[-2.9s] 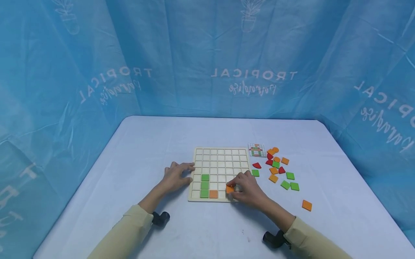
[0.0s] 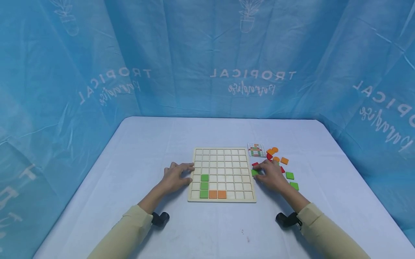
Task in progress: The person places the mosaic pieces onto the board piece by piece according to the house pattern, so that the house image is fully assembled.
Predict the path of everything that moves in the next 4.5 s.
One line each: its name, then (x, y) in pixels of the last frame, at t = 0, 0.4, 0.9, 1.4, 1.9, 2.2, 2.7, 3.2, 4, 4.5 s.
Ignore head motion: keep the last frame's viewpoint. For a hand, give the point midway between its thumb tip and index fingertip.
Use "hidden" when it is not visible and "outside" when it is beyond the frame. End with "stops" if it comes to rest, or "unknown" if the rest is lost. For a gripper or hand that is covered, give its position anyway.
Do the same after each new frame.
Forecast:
green square tile: (255, 173) (255, 173) (255, 173) (241, 185) (231, 193) stops
right hand: (249, 172) (249, 173) (250, 172) (234, 185) (225, 193) (224, 194) (224, 194) (245, 183) (288, 186) (287, 185)

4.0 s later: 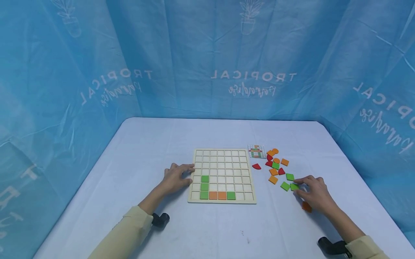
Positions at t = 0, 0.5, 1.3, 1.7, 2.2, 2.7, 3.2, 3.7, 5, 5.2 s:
green square tile: (294, 187) (294, 187) (293, 185) (274, 180) (242, 182) (231, 186) stops
right hand: (288, 187) (287, 186) (287, 185) (268, 180) (235, 182) (225, 185) (224, 186) (224, 186) (275, 182) (278, 184)

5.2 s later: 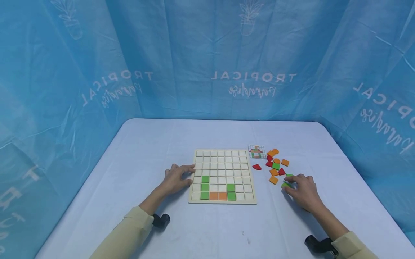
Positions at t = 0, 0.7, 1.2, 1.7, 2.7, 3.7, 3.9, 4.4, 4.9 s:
green square tile: (285, 186) (286, 185) (284, 184) (260, 177) (230, 180) stops
right hand: (278, 185) (280, 186) (278, 185) (255, 178) (224, 178) (236, 177) (253, 179) (292, 198) (300, 206)

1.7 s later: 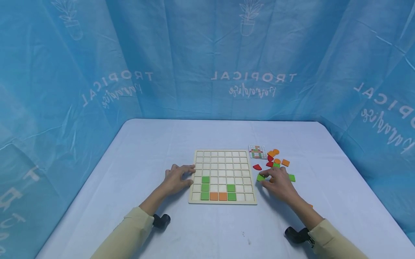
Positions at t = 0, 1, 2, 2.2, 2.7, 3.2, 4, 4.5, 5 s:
green square tile: (261, 178) (230, 180) stops
orange square tile: (308, 207) (308, 207) (308, 207) (308, 207) (308, 207) (308, 206) (294, 196) (246, 177) (212, 171)
right hand: (255, 178) (224, 179) (236, 177) (253, 179) (293, 198) (301, 206) (287, 196) (239, 177) (206, 170)

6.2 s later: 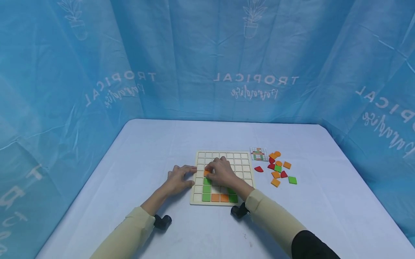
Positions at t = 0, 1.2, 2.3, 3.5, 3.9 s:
orange square tile: (276, 183) hidden (275, 183) (264, 179) (240, 174)
right hand: (201, 172) (263, 178) (271, 182) (258, 179) (234, 175)

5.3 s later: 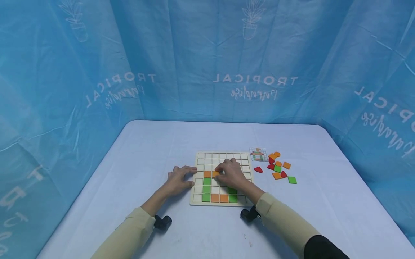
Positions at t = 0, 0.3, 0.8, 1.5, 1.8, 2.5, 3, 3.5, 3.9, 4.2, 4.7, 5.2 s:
orange square tile: (287, 165) (287, 165) (287, 165) (287, 165) (287, 165) (287, 165) (286, 164) (260, 165) (233, 171) (224, 172) stops
right hand: (211, 173) (211, 173) (217, 170) (272, 160) (280, 162) (281, 166) (280, 164) (255, 165) (228, 170) (218, 171) stops

